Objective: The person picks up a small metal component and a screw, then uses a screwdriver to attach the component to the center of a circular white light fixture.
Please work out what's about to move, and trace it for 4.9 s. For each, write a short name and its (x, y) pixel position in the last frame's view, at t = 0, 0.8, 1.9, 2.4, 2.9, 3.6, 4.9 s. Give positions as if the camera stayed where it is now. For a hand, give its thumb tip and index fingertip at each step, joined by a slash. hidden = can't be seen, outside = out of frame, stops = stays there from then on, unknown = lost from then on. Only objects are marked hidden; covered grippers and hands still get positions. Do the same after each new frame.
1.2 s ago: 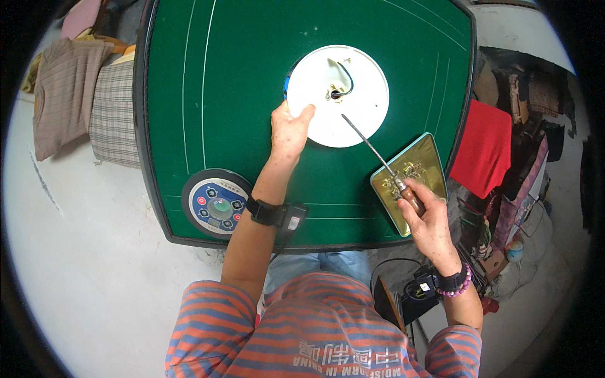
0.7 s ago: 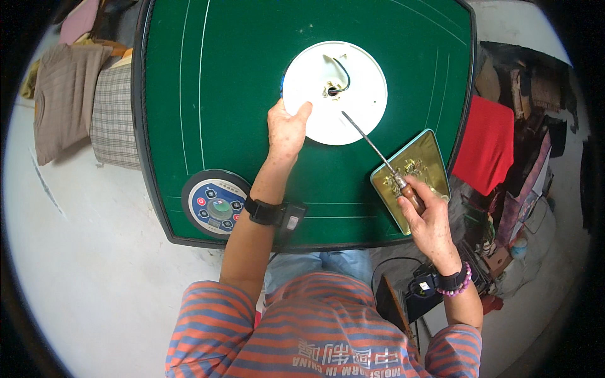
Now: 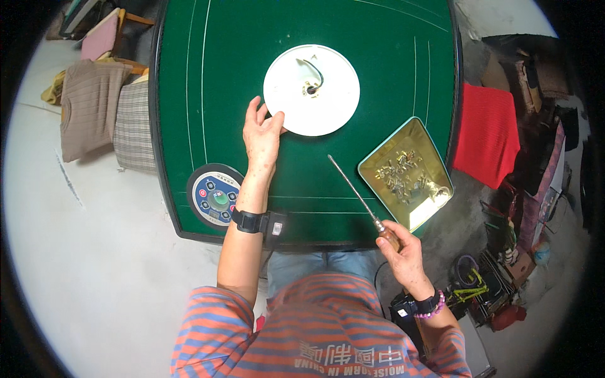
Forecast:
wooden-handled screwdriver: (370, 211) (363, 125) (331, 88) (319, 82) (306, 77) (386, 67) (369, 225)
left hand: (283, 111)/(264, 98) (335, 101)/(350, 103) (330, 85)/(345, 84) (324, 81)/(336, 80) (327, 79)/(338, 78) (288, 115)/(289, 117) (290, 108)/(290, 103)
right hand: (378, 241)/(382, 225) (393, 159)/(385, 130) (376, 110)/(358, 84) (365, 85)/(345, 68) (341, 84)/(343, 75) (415, 91)/(420, 91) (384, 249)/(383, 239)

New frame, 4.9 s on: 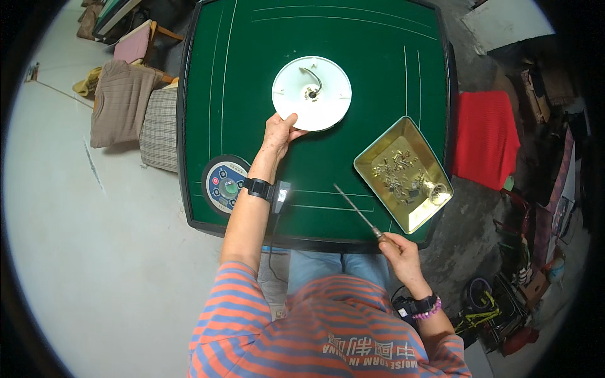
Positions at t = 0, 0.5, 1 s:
wooden-handled screwdriver: (367, 221) (339, 198) (335, 196)
left hand: (297, 112)/(297, 109) (295, 111)/(296, 105) (285, 189)/(288, 178)
right hand: (381, 244)/(381, 236) (353, 220)/(356, 204) (354, 224)/(360, 205)

